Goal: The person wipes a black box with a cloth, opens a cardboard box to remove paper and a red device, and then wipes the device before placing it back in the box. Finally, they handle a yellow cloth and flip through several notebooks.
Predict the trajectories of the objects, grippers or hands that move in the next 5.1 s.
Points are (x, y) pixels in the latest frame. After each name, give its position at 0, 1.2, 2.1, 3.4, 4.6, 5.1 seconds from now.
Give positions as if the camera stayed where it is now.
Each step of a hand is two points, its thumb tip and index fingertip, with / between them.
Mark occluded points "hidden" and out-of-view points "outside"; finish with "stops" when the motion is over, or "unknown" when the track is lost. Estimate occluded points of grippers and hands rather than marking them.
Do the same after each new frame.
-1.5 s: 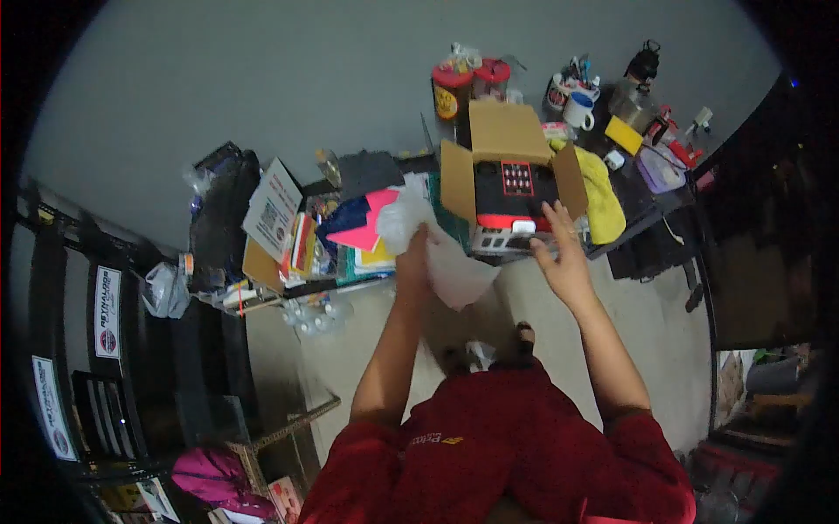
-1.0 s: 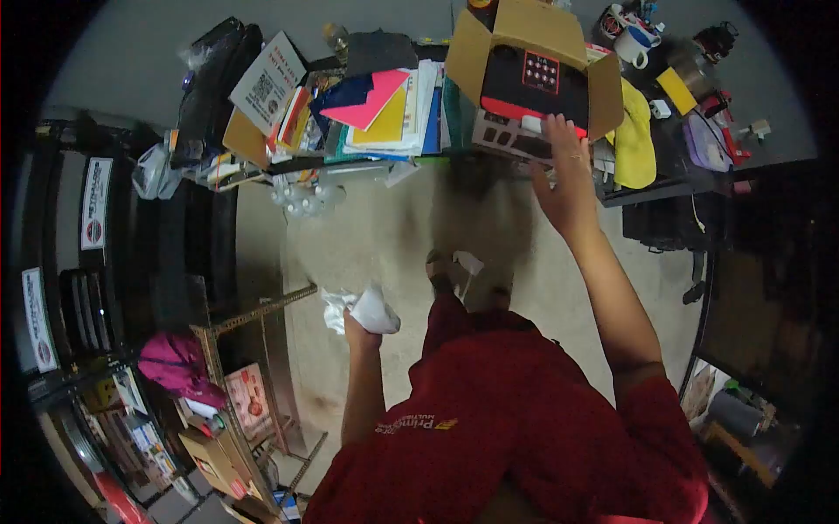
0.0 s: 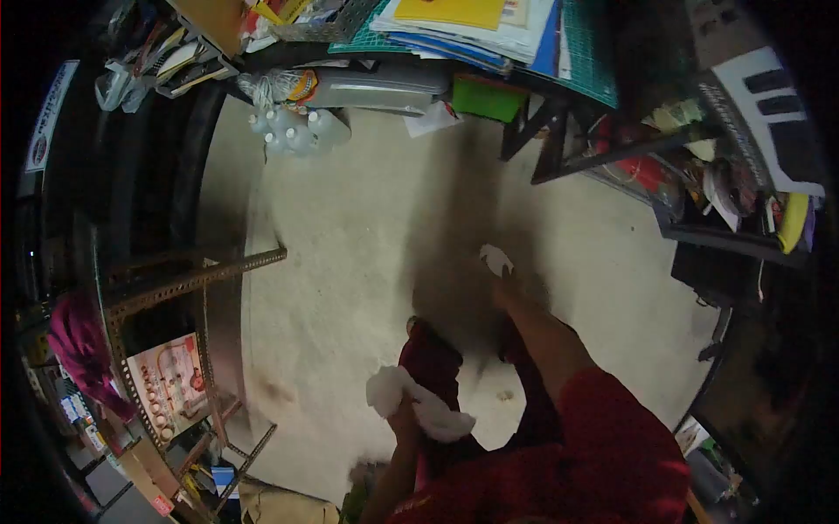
white crumpled plastic wrap: (414, 401) (507, 369) hidden hidden hidden hidden
small white paper sheet: (496, 259) (639, 313) hidden hidden hidden hidden
left hand: (408, 392)/(408, 390) (467, 364)/(504, 343) unknown
right hand: (494, 288)/(491, 271) (679, 351)/(665, 315) unknown

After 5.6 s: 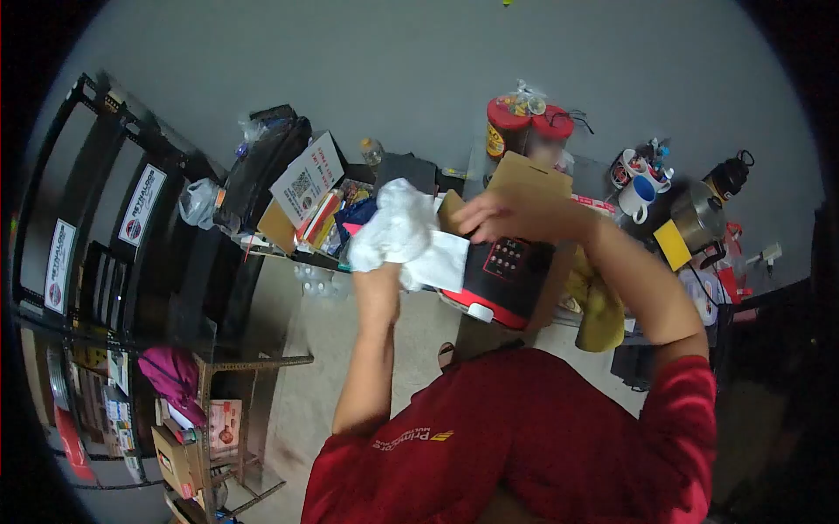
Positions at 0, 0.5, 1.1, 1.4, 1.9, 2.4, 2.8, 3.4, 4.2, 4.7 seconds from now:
white crumpled plastic wrap: (393, 229) (359, 264) (368, 290) (439, 317) (442, 310) (463, 325) (457, 330) (443, 315) (430, 303) (454, 320)
small white paper sheet: (442, 261) (401, 294) (403, 320) (440, 364) (440, 351) (450, 359) (453, 360) (448, 352) (447, 338) (456, 358)
red and black speaker device: (503, 276) (503, 276) (494, 273) (497, 272) (494, 268) (497, 272) (497, 269) (505, 271) (507, 261) (500, 255)
left hand: (403, 244)/(391, 224) (364, 276)/(358, 259) (375, 305)/(372, 288) (439, 328)/(442, 301) (442, 315)/(448, 290) (463, 331)/(473, 314) (456, 331)/(468, 315) (450, 322)/(444, 295) (437, 308)/(425, 285) (453, 320)/(463, 315)
right hand: (489, 234)/(473, 227) (530, 254)/(492, 243) (506, 246)/(510, 245) (498, 244)/(499, 238) (513, 258)/(504, 244) (541, 257)/(518, 248) (539, 254)/(523, 246) (544, 257)/(531, 248) (562, 250)/(537, 231) (555, 248)/(540, 230)

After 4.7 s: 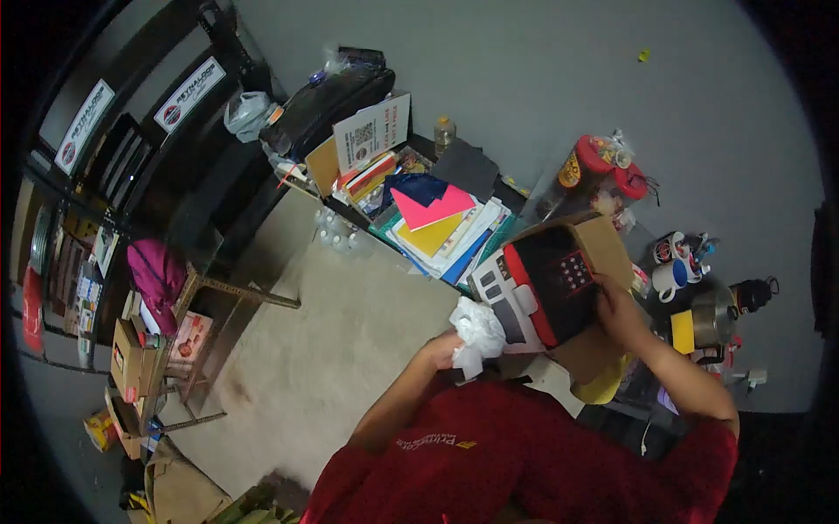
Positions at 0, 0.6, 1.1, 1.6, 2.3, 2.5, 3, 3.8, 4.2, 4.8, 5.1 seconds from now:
white crumpled plastic wrap: (478, 326) (491, 267) (504, 281) (496, 284) (541, 295) hidden hidden hidden hidden hidden hidden
small white paper sheet: (468, 363) (487, 310) (494, 321) (488, 323) hidden hidden hidden hidden hidden hidden hidden
black and white cardboard box: (544, 296) (568, 293) (575, 284) (513, 309) (540, 321) (525, 322) (558, 300) (566, 289) (571, 291) (555, 295) (555, 300)
red and black speaker device: (557, 284) (554, 292) (566, 289) (625, 273) (631, 268) (596, 280) (568, 299) (554, 303) (565, 303) stops
left hand: (480, 327)/(489, 324) (483, 280)/(479, 260) (491, 287)/(492, 271) (481, 296)/(483, 274) (522, 288)/(526, 262) (514, 316)/(513, 306) (498, 342)/(506, 329) (511, 327)/(510, 294) (519, 325)/(524, 292) (524, 341)/(531, 314) (523, 338)/(530, 313)
right hand: (604, 298)/(597, 276) (599, 301)/(591, 279) (614, 290)/(607, 271) (701, 277)/(696, 258) (708, 289)/(704, 274) (670, 292)/(664, 281) (630, 301)/(628, 289) (559, 339)/(572, 299) (603, 351)/(622, 334) (587, 310)/(621, 292) (632, 310)/(628, 290)

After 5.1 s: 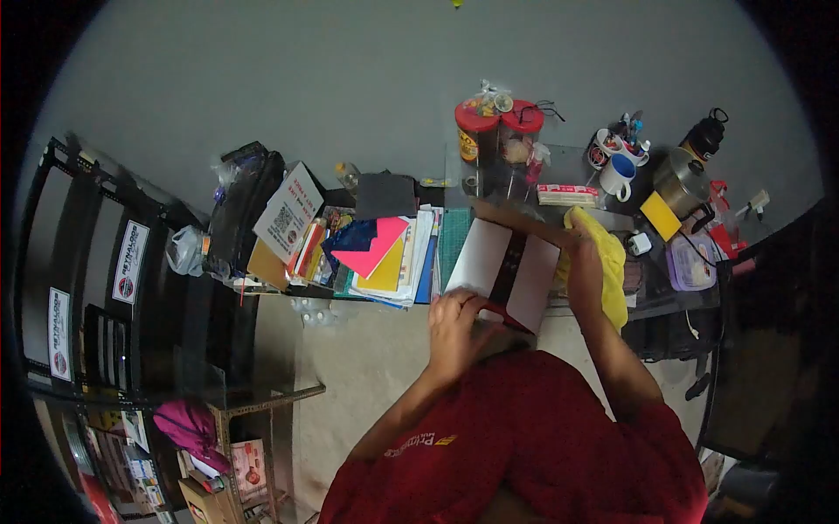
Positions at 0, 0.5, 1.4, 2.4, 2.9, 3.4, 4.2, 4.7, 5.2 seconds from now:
left hand: (492, 325)/(483, 302) (482, 333)/(478, 324) (480, 328)/(475, 318) (472, 327)/(470, 322) (478, 325)/(472, 319) (479, 318)/(471, 327) (479, 317)/(475, 325) stops
right hand: (575, 243)/(564, 224) (517, 334)/(510, 298) (515, 319)/(499, 299) (506, 325)/(495, 311) (510, 322)/(505, 310) (506, 323)/(503, 309) (500, 330)/(498, 311) stops

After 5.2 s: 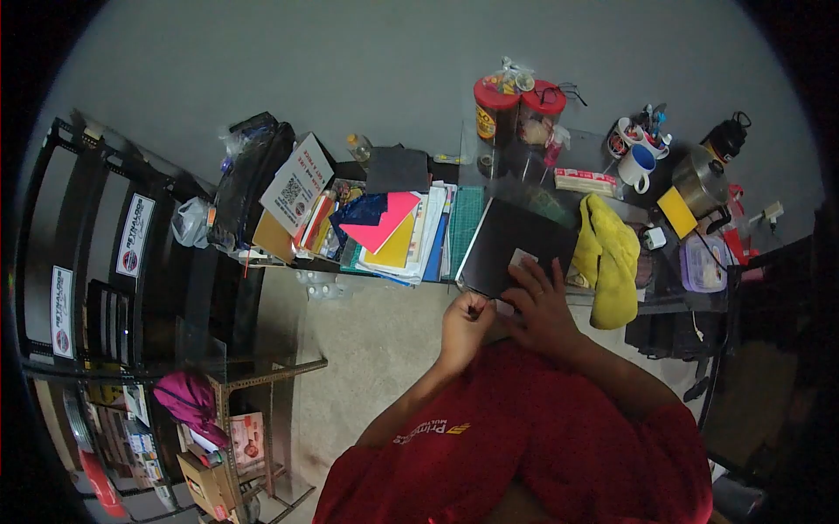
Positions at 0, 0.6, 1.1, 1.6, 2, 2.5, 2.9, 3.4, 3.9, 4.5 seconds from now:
black and white cardboard box: (515, 254) (518, 249) (520, 256) (502, 273) (499, 255) (490, 255) (510, 249) stops
yellow cloth: (608, 261) (608, 261) (606, 253) (551, 238) (547, 246) (546, 246) (570, 275) (594, 296) stops
left hand: (491, 304)/(488, 312) (489, 296)/(480, 279) (476, 290)/(464, 272) (464, 274)/(453, 259) (471, 275)/(454, 262) (470, 276)/(448, 261) (471, 278)/(454, 264) (461, 305)/(460, 285) (599, 415)/(598, 402) (644, 449)/(643, 444)
right hand: (507, 318)/(509, 297) (512, 310)/(508, 297) (602, 241)/(613, 216) (547, 271)/(540, 229) (495, 214)/(496, 188) (520, 231)/(524, 204) (585, 232)/(600, 218) (593, 374)/(612, 364) (574, 517)/(578, 514) outside

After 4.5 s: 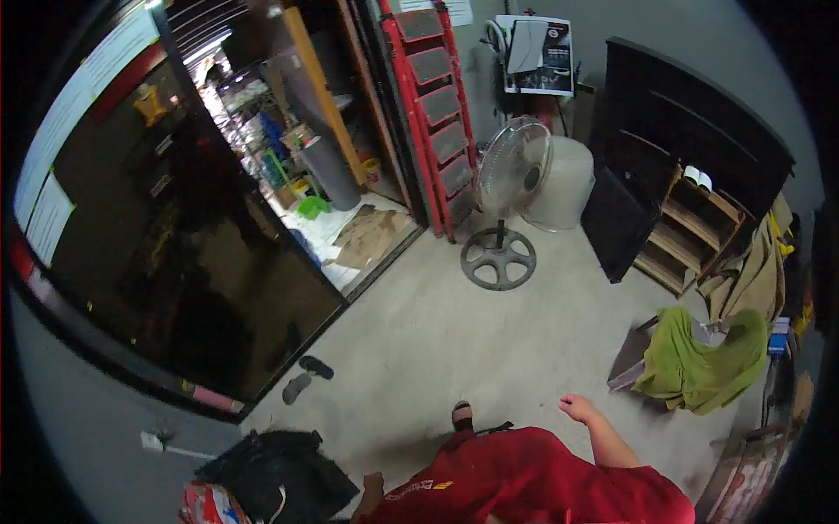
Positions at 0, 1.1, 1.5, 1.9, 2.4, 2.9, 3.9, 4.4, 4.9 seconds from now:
left hand: (385, 479)/(383, 478) (486, 132)/(485, 134) (500, 141)/(497, 137) unknown
right hand: (557, 409)/(561, 403) (609, 303)/(610, 309) (573, 341)/(571, 353) (562, 330)/(558, 344) (573, 348)/(565, 359) (608, 398)/(602, 400) (552, 310)/(549, 312) (519, 406)/(517, 408) (536, 503)/(533, 504)

